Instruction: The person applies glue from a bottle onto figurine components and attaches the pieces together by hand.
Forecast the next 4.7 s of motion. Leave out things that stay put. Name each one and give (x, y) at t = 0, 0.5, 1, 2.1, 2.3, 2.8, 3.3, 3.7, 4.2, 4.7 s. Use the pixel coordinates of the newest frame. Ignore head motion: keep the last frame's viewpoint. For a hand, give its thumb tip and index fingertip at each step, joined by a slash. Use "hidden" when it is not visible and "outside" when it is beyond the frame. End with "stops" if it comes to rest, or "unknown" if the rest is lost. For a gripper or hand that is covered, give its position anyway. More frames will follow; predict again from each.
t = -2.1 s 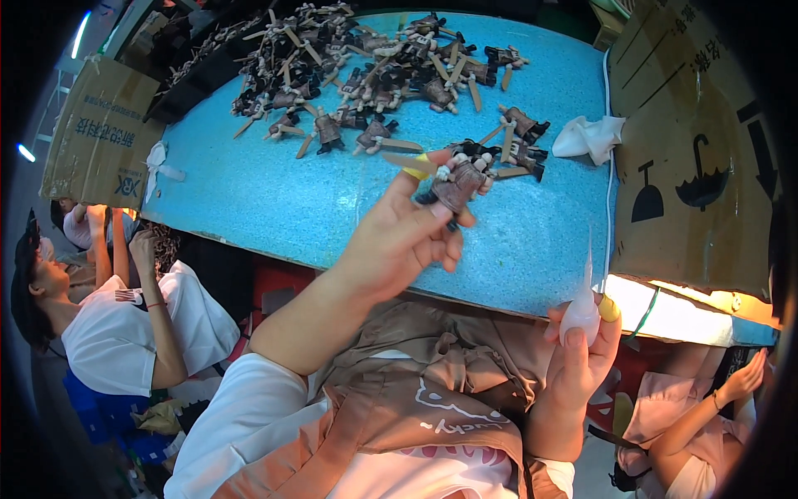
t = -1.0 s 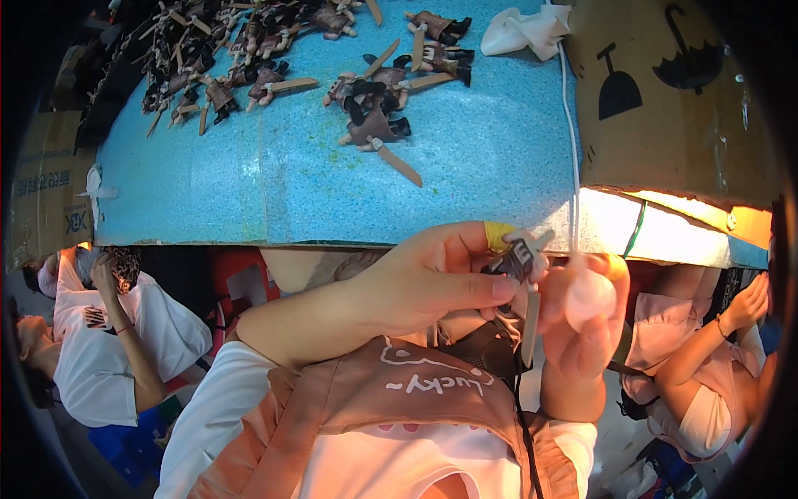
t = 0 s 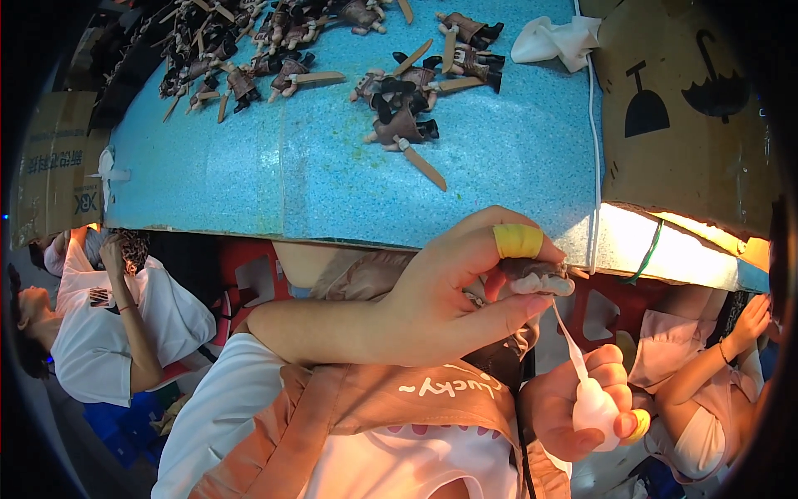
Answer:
white glue squeeze bottle: (595, 409) (575, 409) (574, 403) (586, 395) (591, 397) (579, 394) (652, 283) (598, 150) hidden hidden
brown figurine with sword: (536, 277) (534, 271) (533, 270) (525, 269) (520, 264) (524, 265) (475, 222) (479, 227) (484, 233) (489, 239)
left hand: (519, 304)/(549, 258) (518, 298)/(548, 252) (522, 297)/(547, 248) (514, 293)/(537, 248) (511, 291)/(534, 244) (511, 294)/(534, 246) (488, 255)/(491, 197) unknown
right hand: (595, 451)/(615, 419) (578, 448)/(595, 424) (582, 443)/(593, 417) (585, 439)/(598, 416) (587, 438)/(600, 417) (577, 433)/(594, 415) (591, 327)/(614, 291) (531, 153)/(561, 128) (664, 198)/(669, 189) (675, 244)/(674, 231)

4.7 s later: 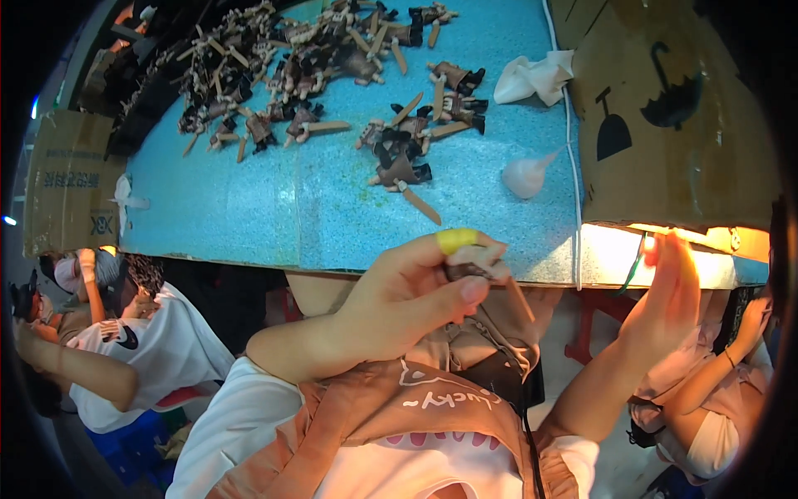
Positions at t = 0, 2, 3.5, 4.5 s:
brown figurine with sword: (475, 264) (529, 322) (517, 291) (516, 320)
small beige collar piece: hidden (543, 334) (522, 272) (518, 301)
left hand: (477, 288)/(499, 245) (506, 336)/(536, 298) (501, 334)/(515, 261) (484, 395)/(518, 285)
right hand: (657, 253)/(656, 241) (515, 338)/(555, 329) (489, 335)/(541, 265) (490, 386)/(534, 287)

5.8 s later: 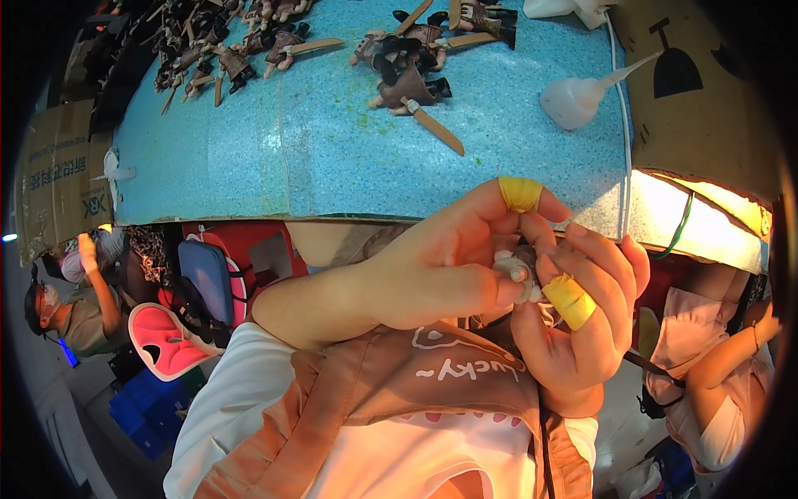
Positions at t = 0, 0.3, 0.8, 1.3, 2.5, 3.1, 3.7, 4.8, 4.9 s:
white glue squeeze bottle: (574, 101) (574, 101) (574, 101) (609, 150) (599, 158) (629, 257) (631, 281) (598, 416) (594, 416)
brown figurine with sword: (519, 268) (501, 259) outside hidden hidden hidden hidden hidden hidden
brown figurine with sword: (408, 90) (408, 90) (408, 90) (408, 90) (408, 90) (438, 82) (412, 130) (528, 252) (527, 250)
dark brown figurine: (399, 57) (399, 57) (399, 57) (371, 37) hidden hidden hidden hidden hidden
small beige collar piece: (512, 267) (497, 253) hidden hidden hidden hidden hidden hidden hidden
left hand: (516, 288)/(560, 210) (501, 267)/(536, 194) unknown
right hand: (530, 287)/(541, 269) (516, 295)/(551, 249) (532, 171)/(560, 110) (581, 179)/(596, 163) (574, 194)/(591, 176) (629, 278)/(645, 218) (649, 294)/(634, 231) (603, 453)/(616, 425) (603, 450)/(613, 424)

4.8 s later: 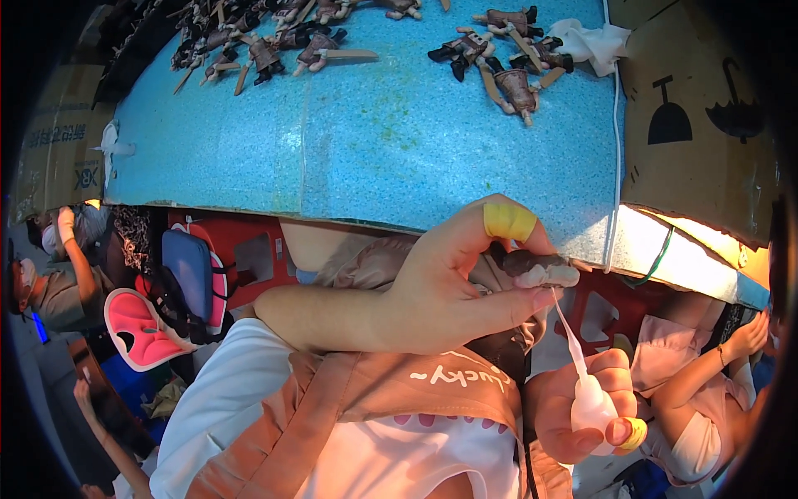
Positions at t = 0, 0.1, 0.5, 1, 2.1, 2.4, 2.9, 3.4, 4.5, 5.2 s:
white glue squeeze bottle: (592, 408) (590, 407) (590, 402) (592, 397) (604, 392) (599, 393) (614, 383) (563, 156) (575, 157) (575, 157)
brown figurine with sword: (534, 267) (532, 265) (534, 264) (536, 267) (531, 255) (527, 254) (524, 243) (501, 214) (509, 201) (524, 281)
left hand: (527, 302)/(541, 251) (524, 299)/(539, 249) (524, 295)/(535, 249) (523, 291)/(535, 254) (519, 288)/(531, 239) (518, 290)/(533, 233) (520, 282)/(530, 217) (458, 232)/(444, 165) (467, 222)/(463, 170) (483, 287)/(498, 238)
right hand: (596, 445)/(605, 421) (596, 442)/(602, 420) (596, 433)/(603, 417) (598, 436)/(608, 414) (612, 432)/(616, 404) (605, 431)/(611, 405) (629, 423)/(643, 386) (549, 170)/(581, 140) (667, 135)/(673, 129) (691, 149)/(694, 145)

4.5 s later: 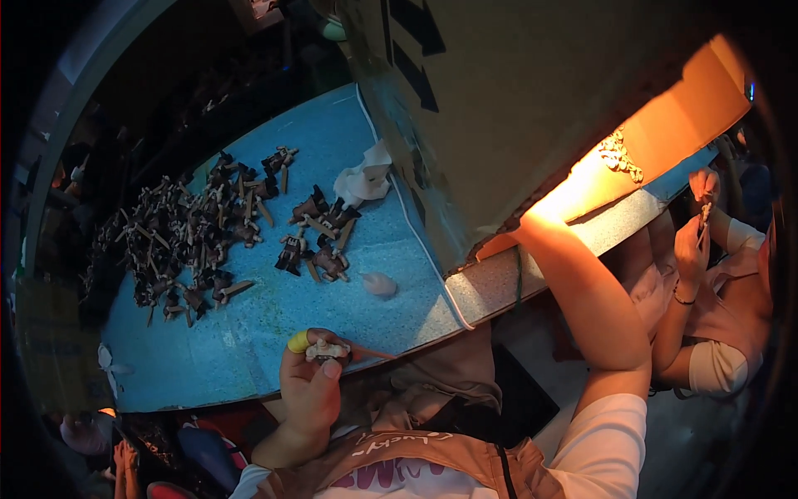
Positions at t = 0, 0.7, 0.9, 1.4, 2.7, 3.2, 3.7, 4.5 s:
brown figurine with sword: (327, 352) (357, 381) (368, 390) (384, 384) (400, 387) (396, 387) (387, 386) (401, 395)
small beige collar piece: hidden hidden hidden (482, 351) (417, 383) (411, 388) (395, 402) (403, 404)
left hand: (334, 366)/(320, 337) (367, 398)/(358, 366) (374, 404)/(369, 372) (391, 402)/(389, 366) (407, 409)/(406, 368) (396, 405)/(399, 367) (390, 415)/(393, 371) (387, 407)/(396, 379)
right hand: (489, 174)/(492, 163) (522, 157)/(525, 150) (525, 152)/(527, 146) (493, 353)/(485, 332) (403, 410)/(432, 381) (409, 399)/(417, 387) (410, 404)/(410, 392) (423, 397)/(425, 388)

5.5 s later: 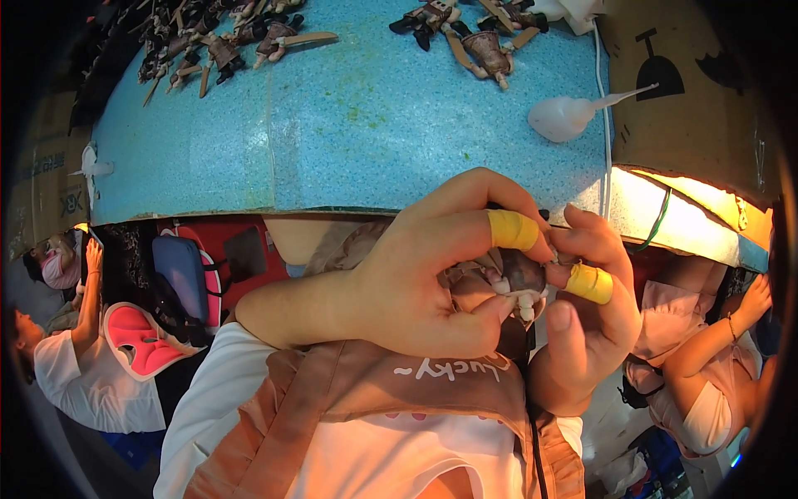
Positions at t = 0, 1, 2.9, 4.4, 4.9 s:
brown figurine with sword: (520, 274) (532, 262) (514, 257) (505, 259) (504, 260)
small beige collar piece: (525, 299) (539, 232) (508, 251) (496, 255) (495, 259)
left hand: (496, 304)/(532, 254) (504, 333)/(529, 217) (520, 272)/(538, 173) (513, 277)/(536, 182) (501, 278)/(533, 188)
right hand: (532, 304)/(550, 274) (498, 331)/(558, 222) (522, 272)/(545, 243) (528, 278)/(536, 239) (526, 281)/(533, 242)

